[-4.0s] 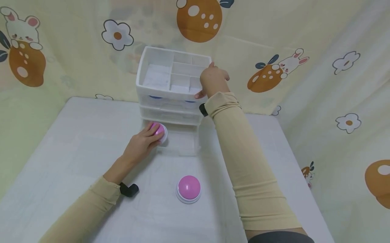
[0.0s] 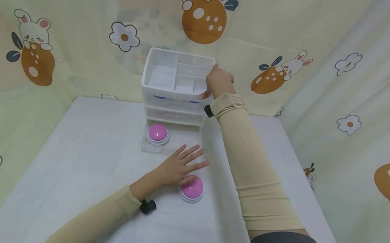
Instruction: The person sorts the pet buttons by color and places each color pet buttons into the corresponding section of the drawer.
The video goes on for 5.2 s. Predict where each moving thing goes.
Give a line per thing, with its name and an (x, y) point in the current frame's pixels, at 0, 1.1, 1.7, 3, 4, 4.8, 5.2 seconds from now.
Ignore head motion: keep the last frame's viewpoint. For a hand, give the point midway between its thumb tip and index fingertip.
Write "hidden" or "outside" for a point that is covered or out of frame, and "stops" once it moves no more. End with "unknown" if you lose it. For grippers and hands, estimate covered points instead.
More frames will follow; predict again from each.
pink pet button with white base: (192, 188) (193, 189) (194, 189) (194, 186) (199, 168) (190, 142) (187, 134)
left hand: (208, 168) (206, 195) (206, 193) (205, 189) (209, 173) (202, 148) (199, 139)

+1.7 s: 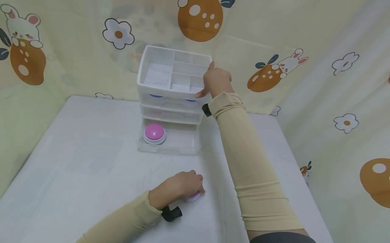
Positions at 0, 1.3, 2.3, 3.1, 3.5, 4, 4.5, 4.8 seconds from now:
pink pet button with white base: (191, 188) (192, 185) (196, 167) (187, 141) (184, 133) stops
left hand: (203, 192) (202, 188) (207, 172) (199, 147) (196, 138) stops

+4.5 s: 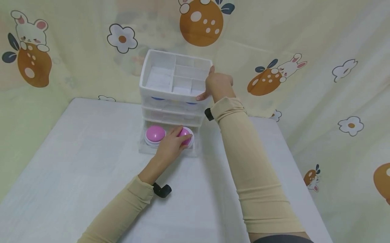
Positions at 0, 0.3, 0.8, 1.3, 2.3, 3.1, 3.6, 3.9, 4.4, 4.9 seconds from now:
left hand: (196, 140) (196, 140) (198, 141) (197, 142) (198, 143) (195, 135) (158, 110) (146, 116) (150, 132) (153, 134)

